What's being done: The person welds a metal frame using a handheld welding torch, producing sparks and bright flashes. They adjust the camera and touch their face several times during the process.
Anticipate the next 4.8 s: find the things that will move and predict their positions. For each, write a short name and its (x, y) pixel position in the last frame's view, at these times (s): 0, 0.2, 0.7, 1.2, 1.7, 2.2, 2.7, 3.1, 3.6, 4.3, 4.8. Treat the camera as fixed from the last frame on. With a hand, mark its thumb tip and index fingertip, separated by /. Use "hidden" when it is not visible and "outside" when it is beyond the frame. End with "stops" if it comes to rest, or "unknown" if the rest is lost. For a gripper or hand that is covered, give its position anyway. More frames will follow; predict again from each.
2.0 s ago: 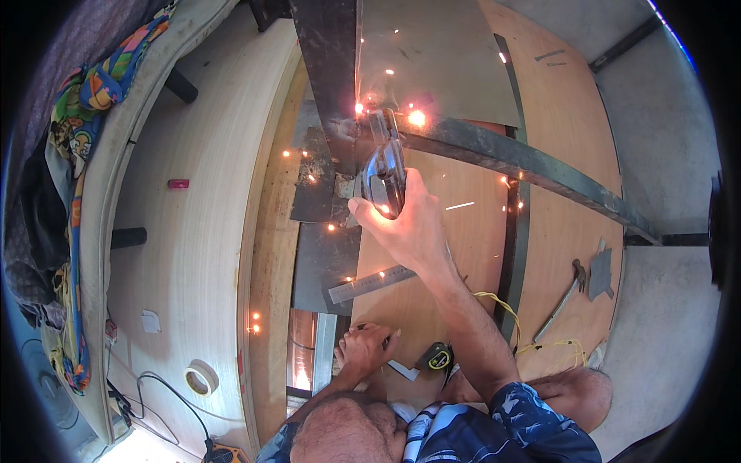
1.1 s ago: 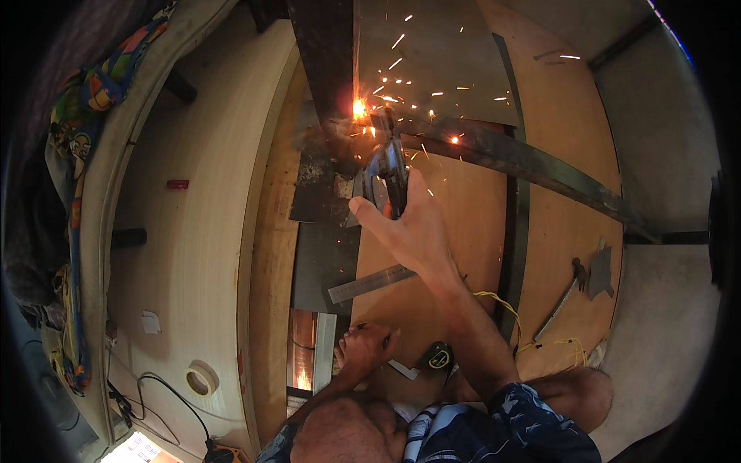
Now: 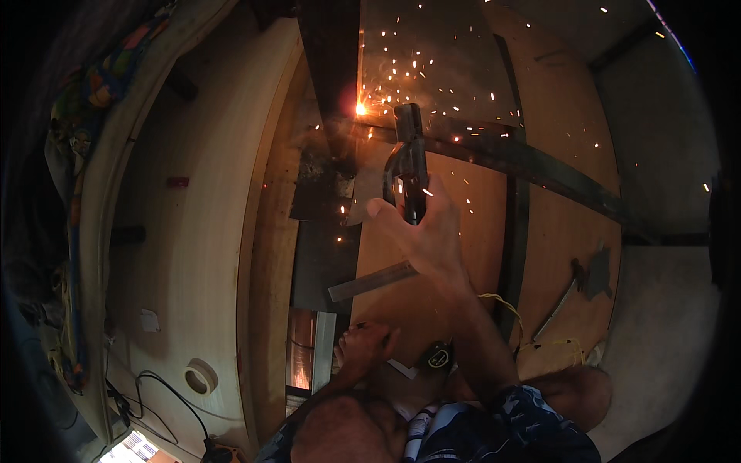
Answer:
black welding electrode holder: (409, 168) (421, 179) (518, 254) (562, 288) (549, 284) (554, 296) (536, 304) stops
black sunglasses: hidden hidden hidden hidden hidden hidden hidden (537, 406) (535, 409) (500, 370) (516, 257)
left hand: (396, 333)/(381, 338) (395, 334)/(383, 338) (393, 333)/(383, 337) (386, 333)/(377, 334) (378, 327)/(363, 338) (391, 327)/(379, 331) outside outside/(460, 450) outside/(473, 420) (441, 405)/(446, 374) (474, 282)/(481, 263)
right hand: (371, 205)/(400, 191) (387, 215)/(405, 200) (510, 291)/(517, 271) (551, 290)/(553, 296) (535, 299)/(545, 298) (538, 306)/(544, 303) (531, 313)/(555, 306) (511, 314)/(536, 292) (459, 334)/(469, 307) (444, 345)/(454, 327) (447, 346)/(456, 330)

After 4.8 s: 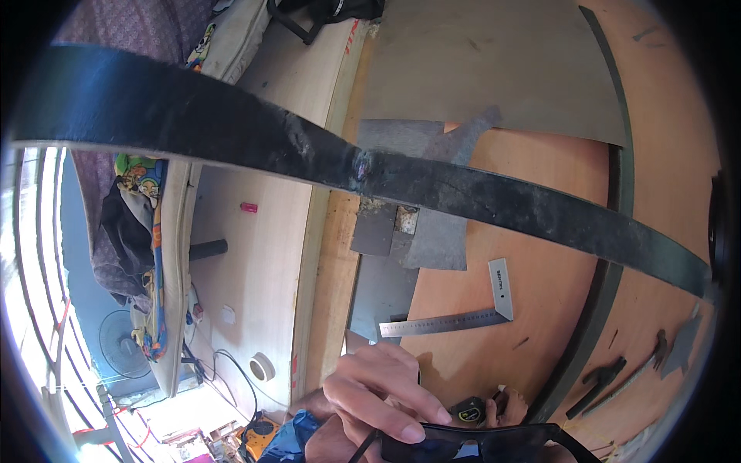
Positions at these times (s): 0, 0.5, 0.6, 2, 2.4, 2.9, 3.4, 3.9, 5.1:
black sunglasses: (469, 440) (515, 428) (504, 433) outside outside outside outside (403, 411) (397, 430)
left hand: (375, 453)/(413, 433) (441, 440)/(461, 427) (436, 445)/(454, 434) outside outside outside outside/(283, 417) (372, 430)/(369, 411) (390, 427)/(397, 421)
right hand: (488, 402)/(504, 388) (490, 401)/(502, 388) (493, 400)/(504, 388) (503, 381)/(516, 372) (503, 382)/(517, 371) (504, 381)/(518, 371) (532, 389)/(570, 328) (439, 374)/(427, 348) (388, 421)/(385, 386)

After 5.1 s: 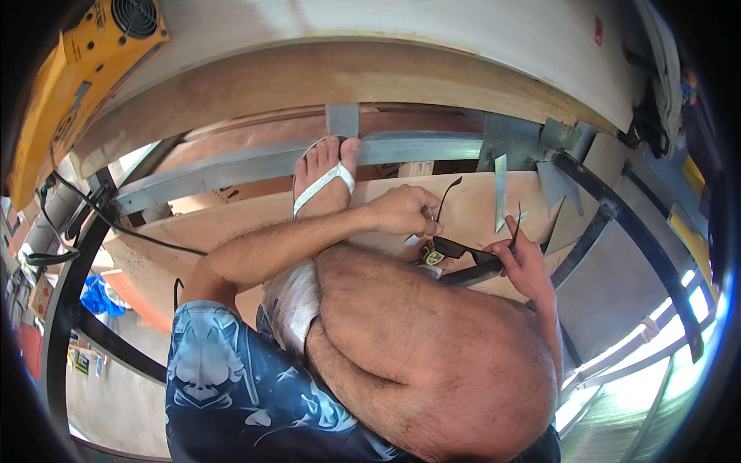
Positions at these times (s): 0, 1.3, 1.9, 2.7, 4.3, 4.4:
black sunglasses: (469, 252) (509, 237) (507, 222) (502, 213) (710, 213) hidden
left hand: (438, 233)/(434, 227) (382, 186)/(381, 176) (380, 172)/(374, 163) (372, 167)/(364, 157) unknown
right hand: (499, 249)/(508, 216) (536, 236)/(546, 202) (536, 221)/(543, 185) (532, 213)/(540, 176) unknown

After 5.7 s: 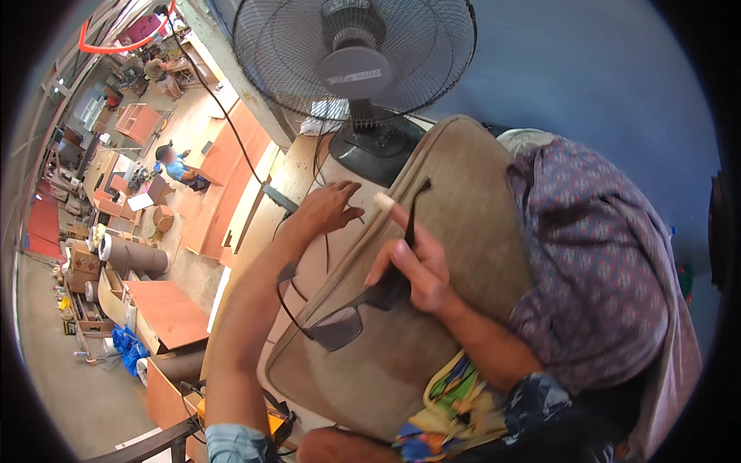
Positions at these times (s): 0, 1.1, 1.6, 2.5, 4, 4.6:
black sunglasses: (359, 306) (384, 281) (406, 257) (422, 293) outside outside
left hand: (360, 213)/(354, 184) (384, 182)/(383, 147) (377, 187)/(376, 148) outside outside outside
right hand: (394, 246)/(382, 207) (428, 223)/(416, 200) (437, 209)/(427, 192) (365, 357)/(367, 349) outside (321, 447)/(311, 439)

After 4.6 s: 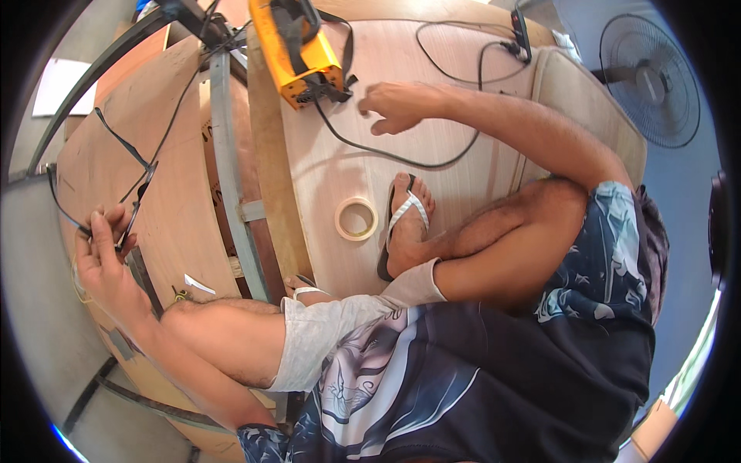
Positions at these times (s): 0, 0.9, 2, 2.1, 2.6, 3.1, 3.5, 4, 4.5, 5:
black sunglasses: (137, 204) (165, 230) (205, 103) (201, 95) (224, 235) (231, 214) (240, 178) (229, 225) (163, 209) (139, 309)
left hand: (96, 217)/(104, 210) (129, 224)/(133, 218) (214, 126)/(201, 127) (213, 139)/(199, 141) (217, 219)/(205, 203) (227, 200)/(214, 186) (231, 190)/(217, 185) (200, 224)/(183, 211) (142, 205)/(118, 190) (119, 312)/(106, 310)
right hand: (372, 128)/(367, 114) (359, 141)/(361, 127) (372, 183)/(351, 178) (367, 186)/(342, 182) (348, 223)/(319, 224) (350, 215)/(321, 226) (353, 211)/(319, 222) (321, 197)/(282, 199) (299, 195)/(265, 180) (232, 168)/(208, 147)

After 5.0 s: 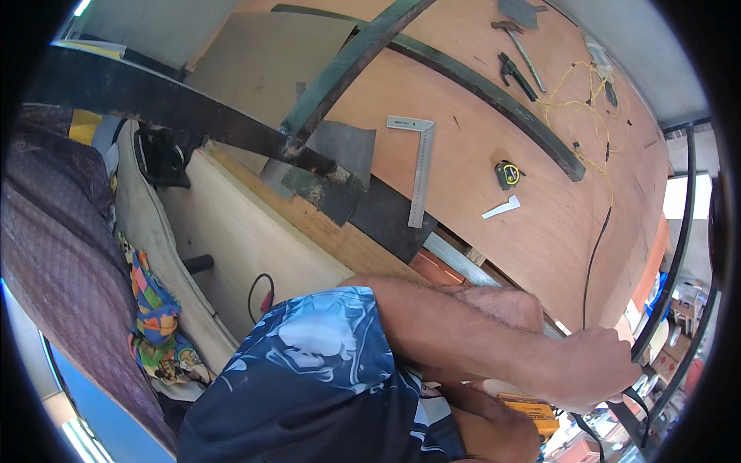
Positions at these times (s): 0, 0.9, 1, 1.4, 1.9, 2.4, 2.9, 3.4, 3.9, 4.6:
black sunglasses: (551, 435) (591, 295) (593, 289) (598, 285) (589, 255) (593, 257) (599, 260) (598, 267) (598, 275) (595, 269)
left hand: (584, 389)/(601, 374) (619, 210)/(614, 212) (621, 211)/(615, 215) (619, 225)/(613, 227) (594, 194)/(586, 193) (592, 196)/(582, 176) (594, 197)/(587, 187) (588, 199)/(585, 199) (591, 215)/(586, 207) (583, 208)/(581, 202)
right hand: (526, 366)/(550, 347) (587, 350)/(646, 240) (580, 353)/(645, 253) (626, 290)/(649, 253) (616, 271)/(652, 237) (633, 270)/(675, 251) (632, 263)/(673, 241) (633, 271)/(682, 252) (635, 278)/(682, 265) (632, 273)/(680, 256)

